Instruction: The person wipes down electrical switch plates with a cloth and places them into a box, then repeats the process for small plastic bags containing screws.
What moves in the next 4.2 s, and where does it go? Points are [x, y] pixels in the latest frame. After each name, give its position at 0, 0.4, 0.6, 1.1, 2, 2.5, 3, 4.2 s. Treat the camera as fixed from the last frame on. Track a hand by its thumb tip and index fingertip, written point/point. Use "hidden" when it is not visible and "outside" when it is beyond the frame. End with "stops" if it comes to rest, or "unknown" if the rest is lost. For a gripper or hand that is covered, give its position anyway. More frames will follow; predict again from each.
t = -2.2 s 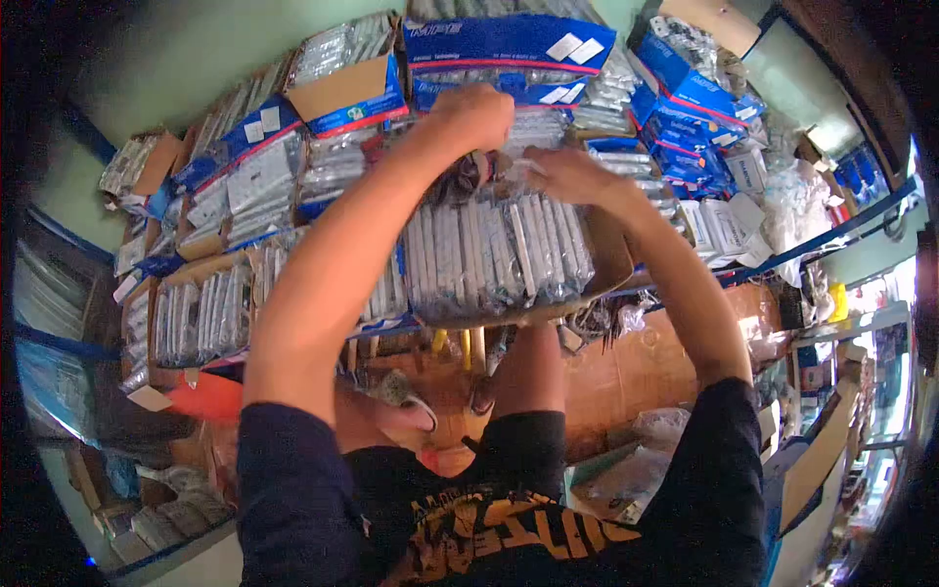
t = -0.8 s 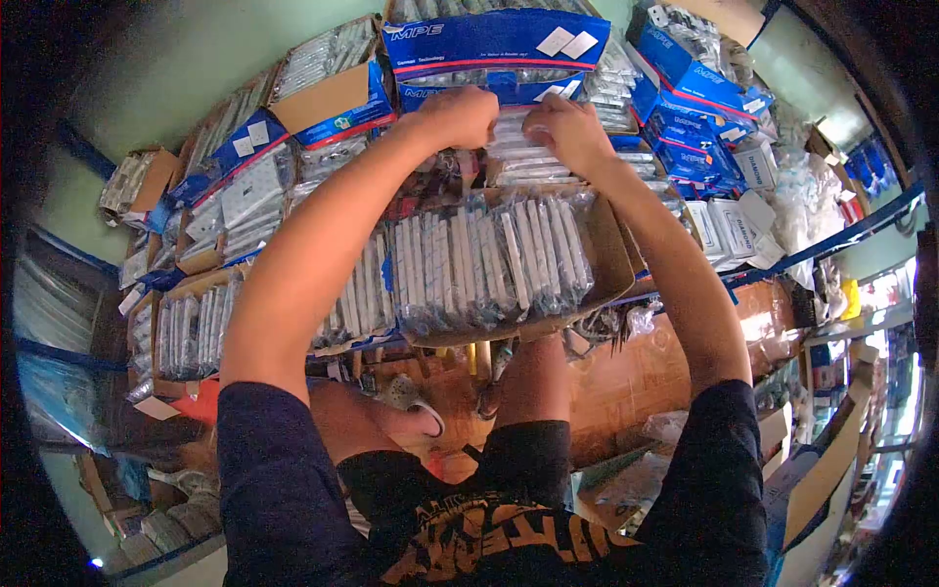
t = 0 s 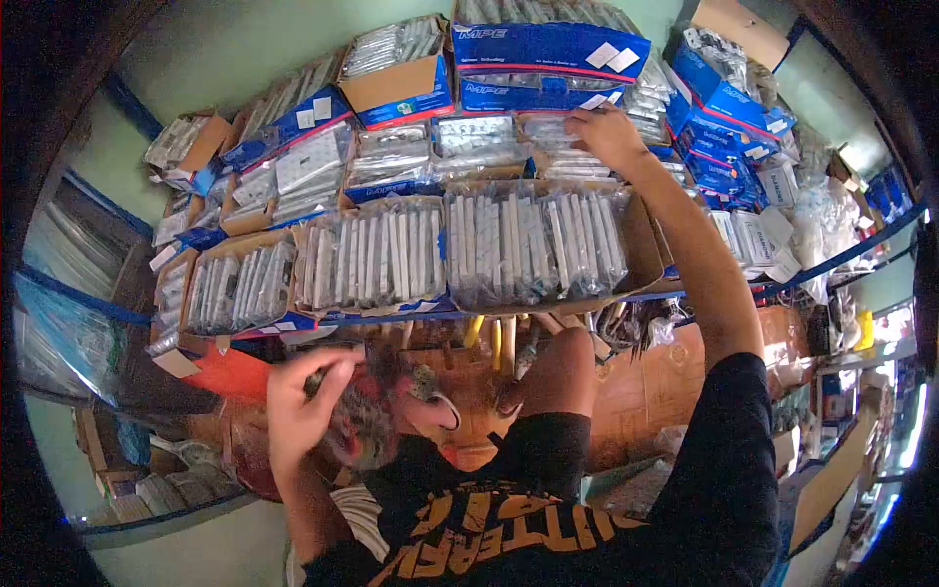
red and green patterned cloth: [367, 411] [384, 483] [375, 493] [358, 488] [458, 354] [408, 384] [418, 386] [510, 212]
plastic-wrapped white switch plate: [555, 129] [545, 130] [548, 129] [568, 126] [502, 380] [455, 399] [423, 416] [584, 107]
left hand: [350, 364]/[354, 357] [374, 439]/[379, 434] [364, 447]/[369, 439] [346, 464]/[345, 445] [487, 400]/[433, 334] [435, 422]/[381, 372] [393, 416]/[404, 379] [561, 150]/[554, 147]
right hand: [580, 138]/[572, 130] [566, 138]/[565, 134] [569, 137]/[570, 136] [597, 119]/[595, 109] [511, 416]/[485, 376] [454, 439]/[458, 387] [443, 439]/[428, 387] [604, 114]/[598, 97]

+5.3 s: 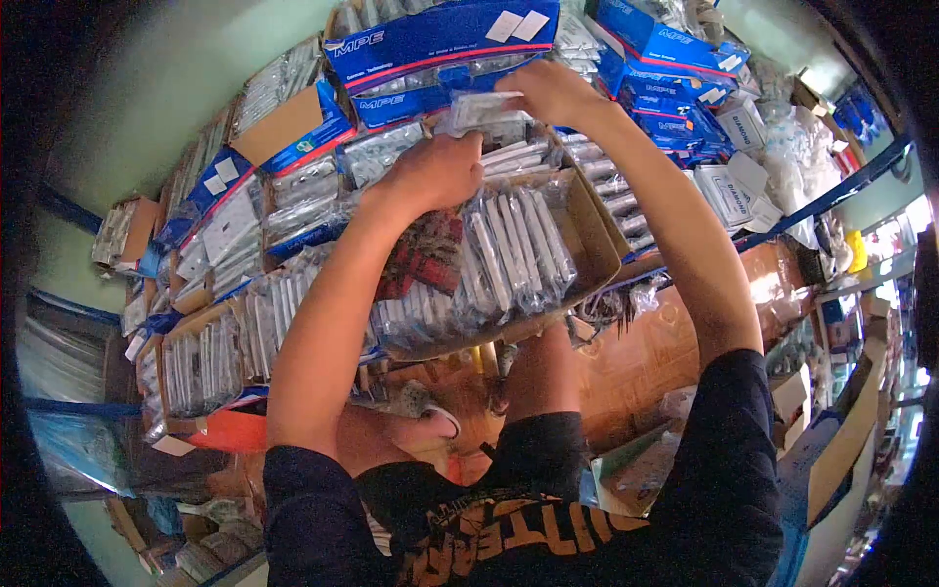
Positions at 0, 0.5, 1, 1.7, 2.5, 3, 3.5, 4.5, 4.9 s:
red and green patterned cloth: [425, 257] [422, 253] [414, 248] [433, 235] [303, 509] [456, 525] [413, 523] [297, 378] [337, 397]
plastic-wrapped white switch plate: [487, 110] [480, 127] [485, 133] [480, 126] hidden hidden hidden hidden hidden
plastic-wrapped white switch plate: [381, 151] [381, 151] hidden hidden [377, 158] [382, 157] [431, 221] [389, 381] [387, 377]
left hand: [472, 163]/[465, 156] [467, 162]/[464, 157] [454, 142]/[458, 128] [461, 153]/[453, 148] [247, 489]/[254, 470] [430, 553]/[434, 515] [408, 524]/[410, 491] [348, 443]/[311, 399] [391, 471]/[358, 436]
right hand: [508, 106]/[502, 95] [494, 139]/[485, 127] [493, 144]/[492, 136] [500, 131]/[500, 130] [396, 175]/[396, 164] [392, 156]/[390, 142] [450, 260]/[437, 236] [379, 454]/[371, 413] [392, 462]/[383, 382]

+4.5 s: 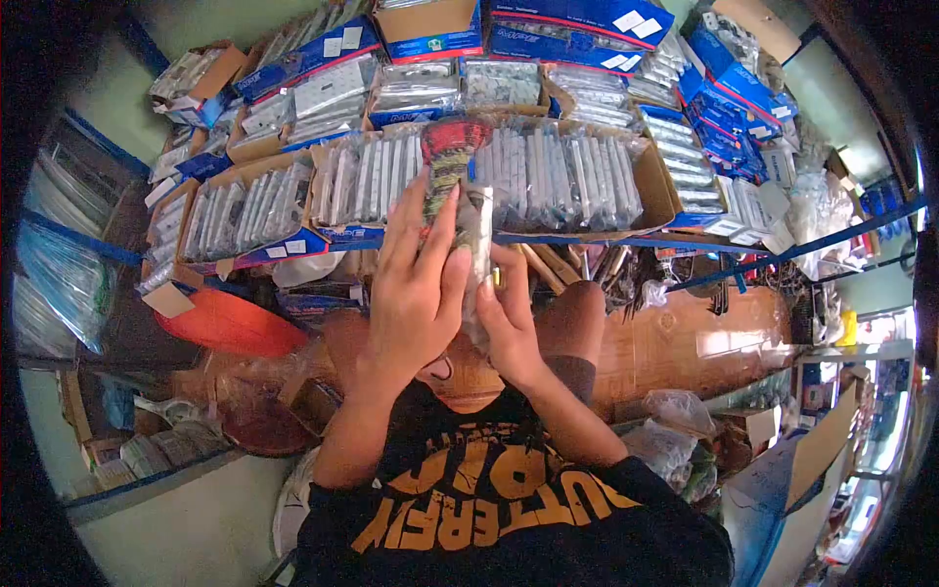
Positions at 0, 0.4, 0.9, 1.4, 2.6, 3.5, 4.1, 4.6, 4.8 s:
red and green patterned cloth: [450, 173] [466, 213] [458, 338] [484, 280] [438, 353] [389, 338] [426, 173] [433, 255] [434, 303]
plastic-wrapped white switch plate: [481, 242] [482, 234] [461, 264] [546, 261] [488, 82] hidden hidden hidden hidden
plastic-wrapped white switch plate: [502, 84] [502, 84] [502, 84] [502, 84] hidden [542, 48] [525, 218] [527, 238] [513, 255]
left hand: [466, 257]/[456, 196] [487, 306]/[474, 256] [428, 325]/[444, 291] [491, 330]/[492, 287] [425, 337]/[427, 343] [363, 330]/[367, 292] [488, 217]/[445, 185] [478, 308]/[453, 272] [439, 277]/[445, 256]
right hand: [481, 285]/[477, 250] [510, 281]/[497, 225] [499, 264]/[509, 223] [516, 258]/[509, 213] [491, 87]/[495, 83] [548, 48]/[565, 30] [520, 265]/[499, 226] [562, 264]/[536, 234] [561, 269]/[529, 243]

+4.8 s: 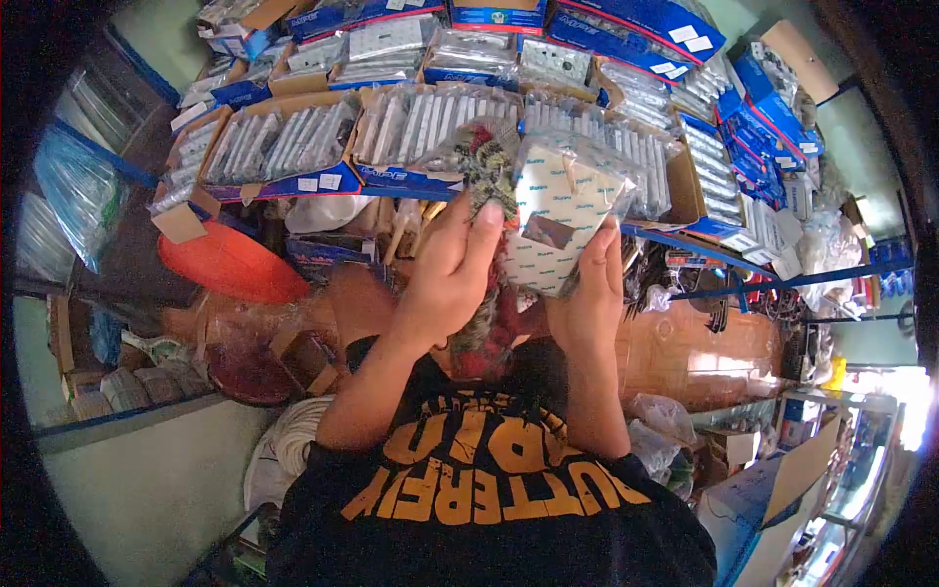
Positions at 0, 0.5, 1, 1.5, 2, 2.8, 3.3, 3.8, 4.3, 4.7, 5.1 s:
red and green patterned cloth: [487, 242] [472, 242] [461, 261] [517, 246] [477, 210] [474, 289] [461, 297] [468, 304] [449, 302] [431, 303] [521, 233]
plastic-wrapped white switch plate: [563, 213] [533, 222] [514, 231] [569, 223] [506, 236] [545, 55] [543, 76] [552, 80] stops
plastic-wrapped white switch plate: [555, 65] [555, 65] [555, 65] [555, 65] [555, 65] [555, 65] [555, 65] [555, 65] [550, 52] [591, 34] [580, 213]
left hand: [501, 214]/[503, 200] [493, 198]/[492, 181] [488, 209]/[482, 176] [524, 269]/[526, 235] [486, 213]/[496, 202] [469, 283]/[459, 295] [454, 284]/[456, 292] [462, 297]/[463, 300] [444, 292]/[442, 306] [425, 294]/[421, 280] [517, 306]/[515, 235]
right hand: [611, 230]/[580, 204] [570, 233]/[544, 217] [559, 224]/[535, 210] [551, 229]/[547, 205] [520, 228]/[524, 196] [546, 46]/[546, 29] [539, 70]/[540, 65] [536, 72]/[540, 73] [561, 52]/[559, 40] [592, 34]/[604, 23] [604, 203]/[596, 177]

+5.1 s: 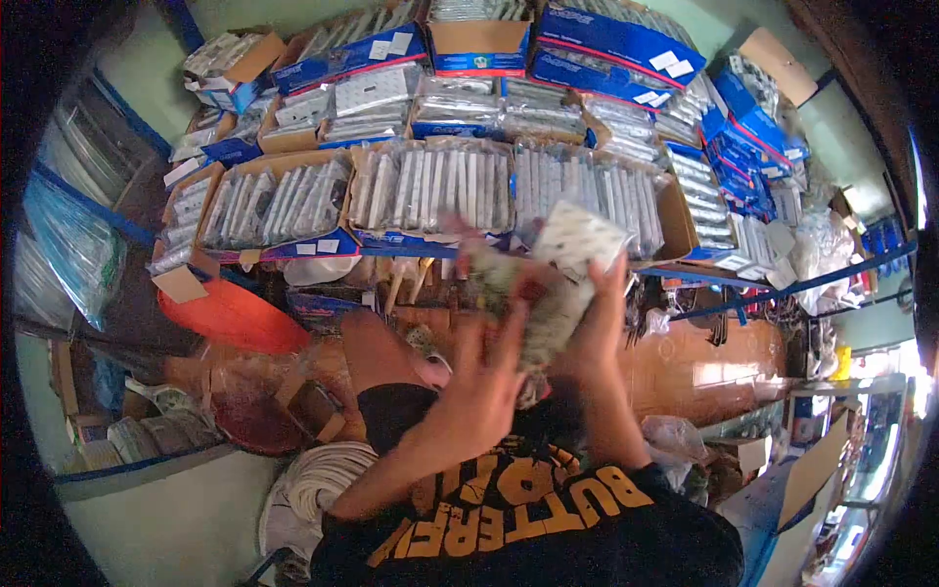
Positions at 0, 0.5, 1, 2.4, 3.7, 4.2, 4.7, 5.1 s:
red and green patterned cloth: [521, 301] [516, 250] [432, 268] [456, 373] [429, 375] [444, 379] [454, 396] [491, 385]
plastic-wrapped white switch plate: [575, 261] [535, 291] [489, 324] [531, 94] [535, 97] stops
small orange stool: hidden hidden hidden hidden hidden hidden [519, 423] [508, 396]
left hand: [522, 369]/[515, 305] [557, 339]/[542, 252] [471, 334]/[398, 255] [461, 362]/[466, 349] [428, 374]/[432, 365] [445, 372]/[447, 362] [446, 401]/[442, 384] [489, 384]/[485, 382]
right hand: [599, 260]/[589, 232] [527, 342]/[491, 309] [482, 361]/[483, 323] [519, 81]/[514, 68] [528, 96]/[529, 84] [508, 110]/[528, 89] [535, 354]/[548, 353] [468, 430]/[471, 425]

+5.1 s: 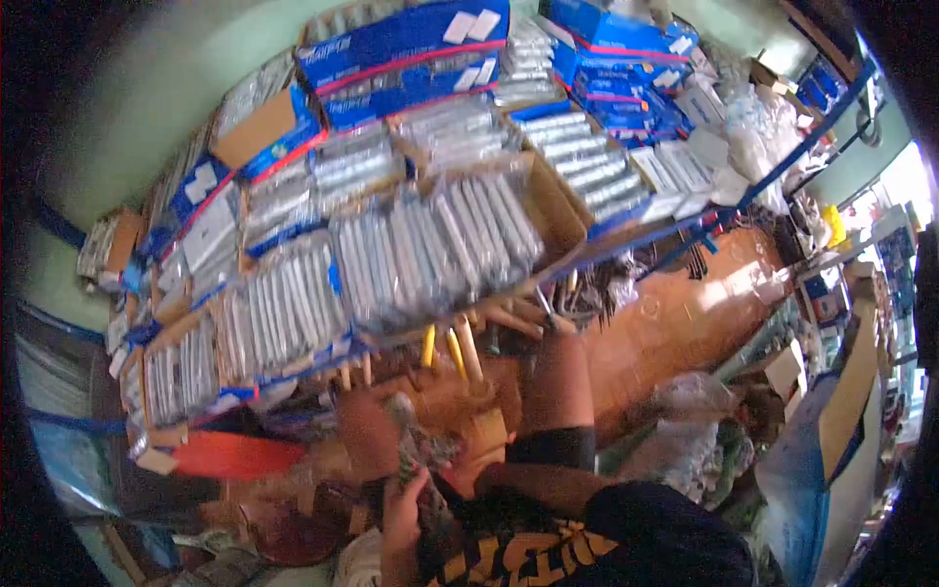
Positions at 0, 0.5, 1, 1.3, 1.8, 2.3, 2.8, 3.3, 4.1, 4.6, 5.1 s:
red and green patterned cloth: [425, 470] [462, 430] [444, 508] [462, 516] [455, 491] [413, 465] [384, 475] [354, 446] [289, 392] [332, 427] [334, 413]
plastic-wrapped white switch plate: hidden hidden hidden hidden hidden [331, 24] [321, 12] [340, 151] [430, 384] [368, 396] [404, 341]
small orange stool: [481, 448] [502, 431] [486, 465] hidden hidden hidden hidden hidden hidden hidden hidden
left hand: [420, 472]/[422, 467] [454, 441]/[456, 437] [431, 515]/[450, 488] [459, 536]/[425, 495] [414, 488]/[413, 473] [375, 460]/[384, 444] [355, 476]/[356, 454] [309, 446]/[319, 419] [427, 477]/[356, 376] [384, 427]/[308, 367] [413, 435]/[365, 405]
right hand: [457, 494]/[458, 487] [477, 465]/[477, 460] [472, 461]/[473, 456] [472, 466]/[473, 461] [502, 453]/[501, 450] [323, 31]/[336, 10] [318, 5]/outside [378, 174]/[377, 132] [438, 376]/[409, 368] [390, 414]/[369, 366] [418, 356]/[398, 338]

